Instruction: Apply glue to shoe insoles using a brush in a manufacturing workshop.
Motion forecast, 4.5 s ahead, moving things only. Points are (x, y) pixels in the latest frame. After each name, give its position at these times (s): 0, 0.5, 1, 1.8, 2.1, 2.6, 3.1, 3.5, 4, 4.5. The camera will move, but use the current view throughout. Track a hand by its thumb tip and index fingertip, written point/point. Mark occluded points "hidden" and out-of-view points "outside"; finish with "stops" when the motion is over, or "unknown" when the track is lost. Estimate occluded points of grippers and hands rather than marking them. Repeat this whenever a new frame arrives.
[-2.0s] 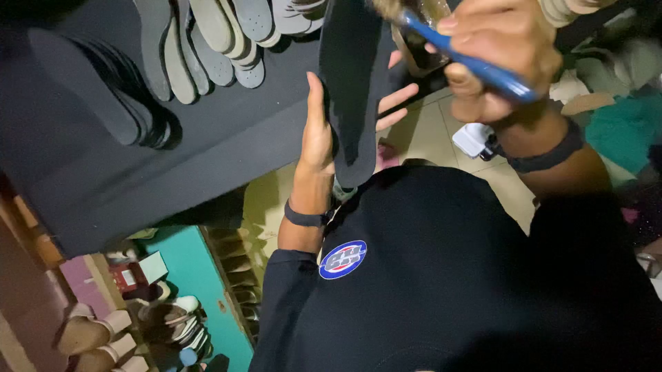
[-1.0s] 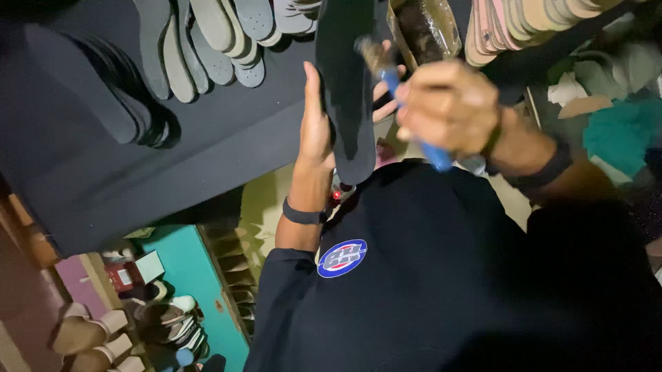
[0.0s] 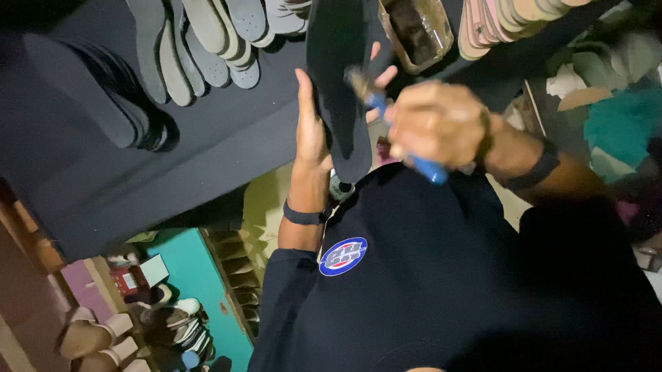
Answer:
black shoe insole: (338, 79) (350, 86) (360, 90) (363, 89) (360, 85) (368, 88) (363, 86) (361, 82) (380, 91) (371, 89)
blue-handled glue brush: (395, 124) (453, 60) (430, 51) (442, 63) (405, 124) (430, 87) (446, 91) (407, 116) (435, 99) (410, 157)
left hand: (292, 72)/(354, 46) (308, 83)/(373, 66) (318, 85)/(384, 70) (321, 82)/(392, 79) (318, 76)/(388, 65) (327, 78)/(383, 60) (321, 78)/(379, 61) (319, 76)/(372, 54) (341, 73)/(371, 43) (331, 68)/(360, 34)
right hand: (389, 140)/(396, 128) (450, 59)/(449, 45) (421, 54)/(425, 42) (439, 67)/(445, 52) (395, 137)/(400, 124) (418, 95)/(430, 87) (436, 102)/(442, 95) (398, 122)/(405, 114) (436, 111)/(439, 95) (405, 181)/(403, 162)

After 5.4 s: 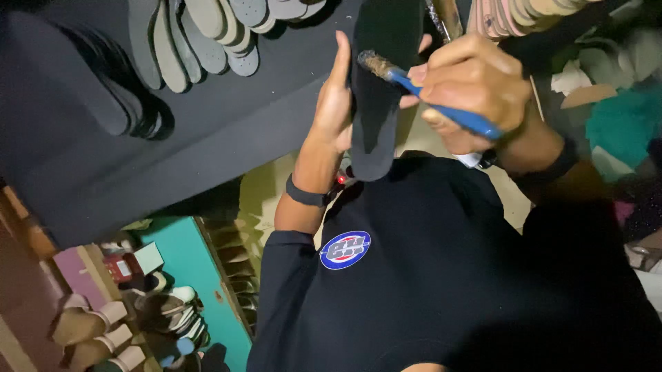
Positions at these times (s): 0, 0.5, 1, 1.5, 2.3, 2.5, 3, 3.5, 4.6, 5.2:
black shoe insole: (380, 74) (365, 67) (355, 55) (355, 54) (345, 62) (350, 64) (343, 65) (334, 67) (207, 95) (177, 109)
blue-handled glue brush: (428, 96) (403, 80) (378, 111) (386, 113) (376, 162) (393, 144) (373, 166) (394, 92) (267, 194) (215, 174)
left hand: (335, 36)/(405, 35) (320, 58)/(370, 37) (311, 59)/(347, 30) (321, 55)/(356, 65) (312, 67)/(336, 43) (316, 71)/(341, 41) (311, 77)/(339, 55) (304, 85)/(332, 57) (178, 103)/(194, 71) (152, 116)/(161, 84)
right hand: (421, 107)/(428, 89) (391, 92)/(400, 76) (378, 119)/(379, 113) (383, 125)/(389, 109) (374, 172)/(373, 166) (392, 162)/(391, 147) (377, 185)/(369, 178) (390, 107)/(396, 86) (268, 205)/(263, 194) (220, 195)/(216, 183)

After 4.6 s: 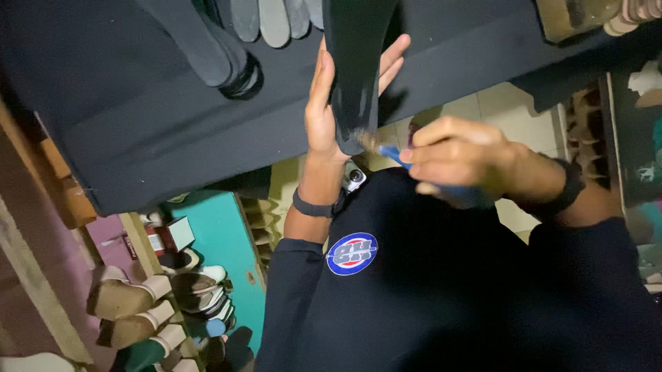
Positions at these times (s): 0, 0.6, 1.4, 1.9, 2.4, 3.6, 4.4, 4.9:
black shoe insole: (355, 52) (305, 66) (287, 66) (293, 70) (286, 59) (313, 36) outside (452, 6)
blue-handled glue brush: (416, 167) (357, 140) (321, 122) (349, 100) (319, 118) (410, 82) (592, 104) (649, 113)
left hand: (321, 56)/(346, 21) (276, 71)/(292, 35) (256, 72)/(280, 42) (266, 74)/(307, 45) (258, 63)/(271, 30) (281, 44)/(295, 6) outside (408, 11)/outside
right hand: (412, 180)/(414, 168) (355, 164)/(360, 150) (318, 145)/(320, 132) (347, 104)/(344, 93) (318, 146)/(318, 125) (402, 108)/(408, 87) (571, 133)/(609, 112) outside/(634, 106)

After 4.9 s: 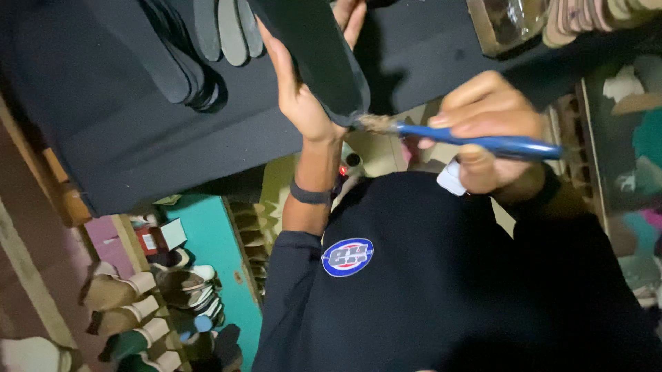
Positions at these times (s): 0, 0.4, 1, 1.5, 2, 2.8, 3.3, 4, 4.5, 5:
black shoe insole: (311, 37) (317, 46) (323, 51) (319, 59) (301, 67) (292, 71) (298, 66) (302, 66) (301, 62) (322, 59)
blue-handled glue brush: (451, 136) (383, 155) (381, 161) (389, 131) (383, 135) (376, 121) (403, 128) (397, 132) (387, 149) (363, 133)
left hand: (271, 42)/outside (277, 42)/(279, 1) (281, 44)/(291, 6) (281, 59)/(286, 23) (263, 73)/(264, 34) (259, 85)/(258, 39) (266, 80)/(267, 39) (271, 81)/(267, 37) (267, 73)/(265, 29) (288, 60)/(293, 23)
right hand: (459, 149)/(444, 129) (377, 167)/(385, 166) (379, 177)/(383, 169) (384, 156)/(392, 144) (384, 150)/(383, 128) (375, 139)/(378, 120) (408, 148)/(410, 127) (397, 148)/(401, 132) (382, 162)/(384, 145) (360, 156)/(367, 144)

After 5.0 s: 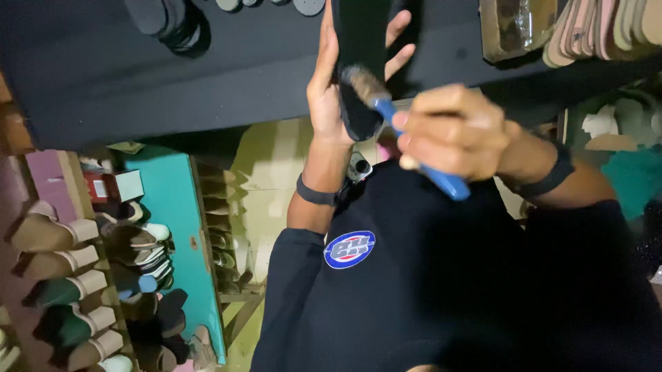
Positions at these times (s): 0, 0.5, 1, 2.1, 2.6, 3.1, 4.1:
black shoe insole: (361, 41) (369, 41) (364, 41) (370, 43) (397, 57) (400, 57) (392, 52)
blue-handled glue brush: (403, 128) (436, 140) (427, 165) (398, 132) (475, 82) (435, 73) (454, 84)
left hand: (326, 36)/outside (333, 32)/outside (327, 27)/outside (336, 42)/outside (360, 72)/(373, 27) (375, 71)/(384, 32) (351, 76)/(365, 29)
right hand: (394, 152)/(407, 140) (430, 156)/(442, 139) (421, 186)/(427, 168) (391, 155)/(402, 147) (472, 86)/(471, 75) (424, 97)/(437, 83) (451, 99)/(457, 77)

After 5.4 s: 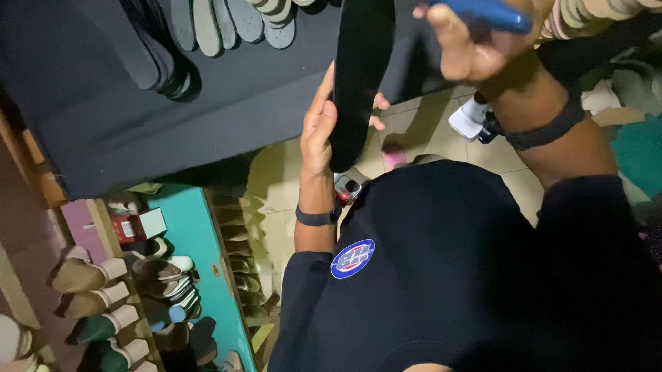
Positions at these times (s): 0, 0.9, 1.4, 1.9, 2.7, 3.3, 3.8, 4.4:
black shoe insole: (360, 64) (352, 63) (355, 64) (358, 57) (298, 45) (276, 49) (287, 79) (331, 126)
blue-handled glue brush: (455, 4) (440, 14) (429, 20) outside (367, 57) (476, 3) (452, 60) (423, 83)
left hand: (327, 102)/(340, 56) (315, 106)/(329, 59) (314, 106)/(327, 59) (316, 102)/(331, 53) (263, 91)/(279, 48) (232, 81)/(251, 42) (244, 93)/(270, 59) (287, 133)/(318, 100)

